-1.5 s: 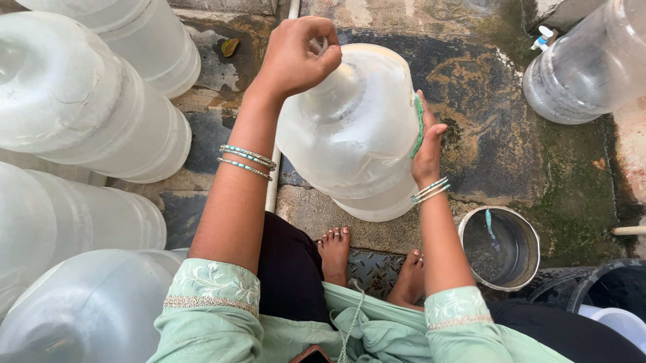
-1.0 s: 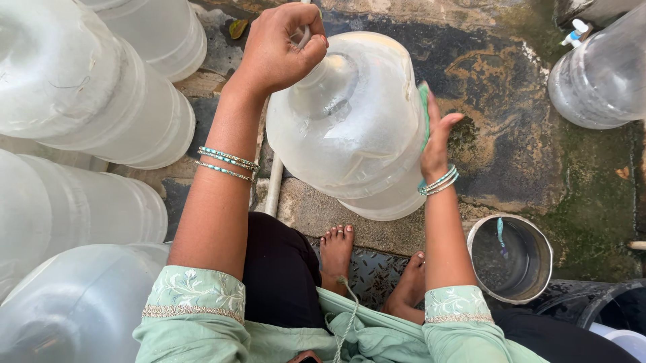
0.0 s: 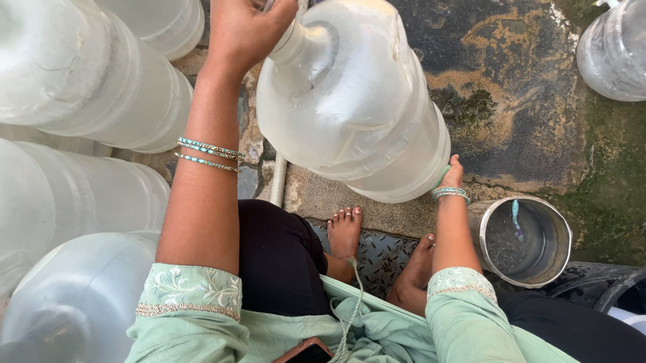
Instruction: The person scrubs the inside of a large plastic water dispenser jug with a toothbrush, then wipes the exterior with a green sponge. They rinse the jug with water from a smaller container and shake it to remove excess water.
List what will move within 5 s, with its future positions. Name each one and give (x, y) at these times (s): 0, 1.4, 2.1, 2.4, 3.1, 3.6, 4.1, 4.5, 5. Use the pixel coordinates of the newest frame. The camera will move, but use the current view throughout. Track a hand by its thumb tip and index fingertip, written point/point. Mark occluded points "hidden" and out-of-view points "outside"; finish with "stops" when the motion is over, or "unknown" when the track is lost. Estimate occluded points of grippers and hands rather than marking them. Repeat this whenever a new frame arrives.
large translucent plastic water jug: (353, 101) (365, 102) (361, 101) (368, 112) (366, 109) (359, 107) (358, 106) (367, 104) (377, 105)
green scrub sponge: (442, 176) (438, 79) (432, 193) (463, 178) (418, 105) (467, 151) (465, 153) (375, 108) (454, 97)
right hand: (460, 146)/(432, 143) (420, 131)/(442, 80) (449, 161)/(428, 153) (473, 150)/(452, 143) (419, 144)/(436, 99) (469, 156)/(476, 149) (480, 140)/(470, 133) (376, 158)/(394, 112) (488, 96)/(467, 67)

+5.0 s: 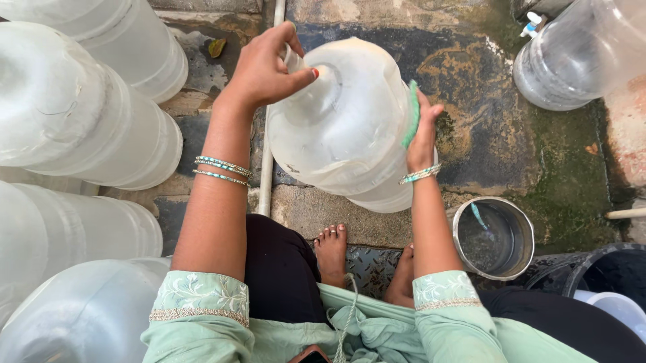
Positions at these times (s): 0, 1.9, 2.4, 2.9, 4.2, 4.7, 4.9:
large translucent plastic water jug: (345, 125) hidden hidden (403, 130) (380, 133) stops
green scrub sponge: (411, 114) (519, 210) (510, 218) (500, 225) (426, 93) (424, 123) (431, 111)
right hand: (436, 110)/(419, 89) (514, 208)/(521, 199) (475, 230)/(484, 226) (529, 201)/(504, 210) (417, 101)/(433, 88) (424, 124)/(419, 103) (443, 95)/(445, 87)

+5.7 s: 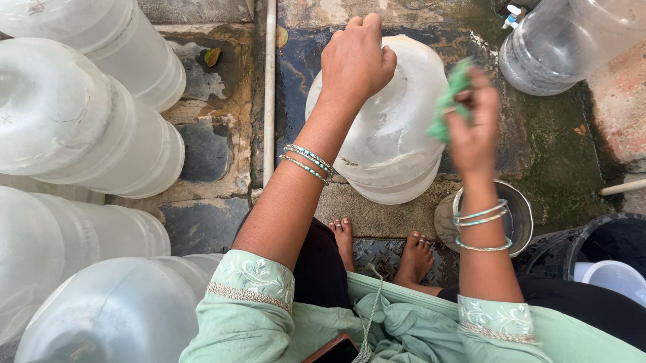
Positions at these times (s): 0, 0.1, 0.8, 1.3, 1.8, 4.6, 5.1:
large translucent plastic water jug: (384, 119) (382, 119) (387, 108) (371, 101) (370, 104) (345, 124) (358, 129)
green scrub sponge: (450, 99) (412, 107) (353, 140) (379, 153) (373, 148) (422, 130) (434, 121)
left hand: (382, 47)/(371, 40) (383, 46)/(371, 35) (376, 40)/(368, 30) (345, 28)/(334, 30) (344, 39)/(334, 37) unknown
right hand: (452, 116)/(459, 87) (417, 119)/(425, 87) (346, 155)/(345, 127) (380, 157)/(413, 128) (365, 167)/(403, 125) (425, 139)/(432, 123) unknown

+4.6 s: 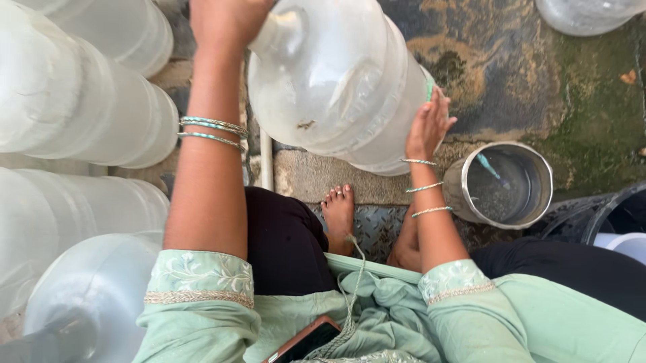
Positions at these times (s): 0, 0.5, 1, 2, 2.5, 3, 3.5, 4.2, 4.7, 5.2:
large translucent plastic water jug: (341, 83) (352, 89) (367, 97) (362, 88) (364, 75) (355, 70) (355, 67) (330, 70) (334, 81) (336, 82)
green scrub sponge: (429, 87) (441, 76) (460, 60) (381, 43) (309, 103) (400, 110) (391, 104) (430, 100) (420, 151) (435, 132)

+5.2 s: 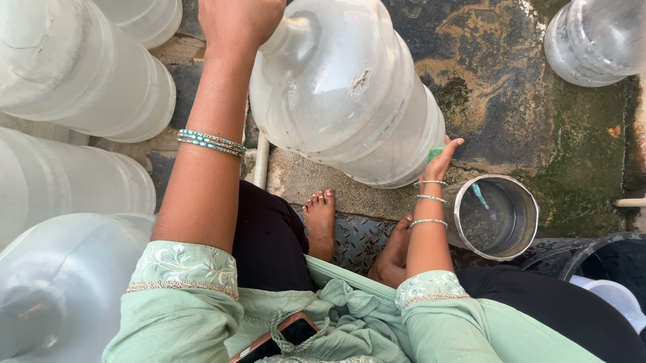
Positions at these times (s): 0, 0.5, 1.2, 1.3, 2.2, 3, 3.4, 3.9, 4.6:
large translucent plastic water jug: (345, 89) (350, 81) (351, 83) (354, 86) (366, 88) (370, 86) (383, 91) (392, 88) (355, 77)
green scrub sponge: (435, 154) (383, 100) (420, 176) (428, 174) (429, 75) (387, 30) (407, 8) (337, 66) (446, 103)
right hand: (471, 133)/(451, 125) (391, 129)/(406, 77) (453, 150)/(420, 140) (455, 149)/(422, 141) (441, 80)/(447, 49) (391, 35)/(396, 12) (358, 55)/(381, 13) (309, 118)/(311, 72) (447, 109)/(452, 91)

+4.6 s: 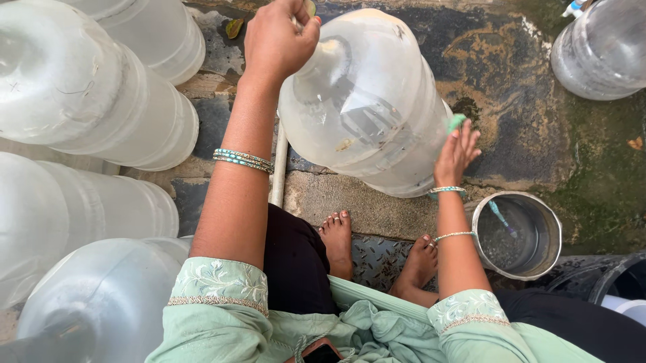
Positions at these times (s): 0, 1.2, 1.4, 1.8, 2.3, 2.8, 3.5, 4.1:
large translucent plastic water jug: (365, 103) (356, 108) (358, 110) (361, 105) (372, 105) (383, 99) (371, 98) (367, 103)
green scrub sponge: (456, 123) (446, 180) (460, 154) (445, 122) (427, 109) (432, 93) (459, 131) (436, 186)
left hand: (316, 21)/(302, 26) (269, 31)/(257, 35) (277, 43)/(263, 39) (287, 38)/(270, 32) (310, 35)/(288, 22) (338, 26)/(313, 10) (329, 32)/(308, 16) (307, 28)/(289, 21)
right hand: (458, 128)/(461, 111) (479, 160)/(443, 151) (484, 151)/(462, 143) (452, 137)/(448, 109) (414, 147)/(428, 107) (405, 156)/(430, 97) (467, 136)/(466, 117) (481, 170)/(435, 154)

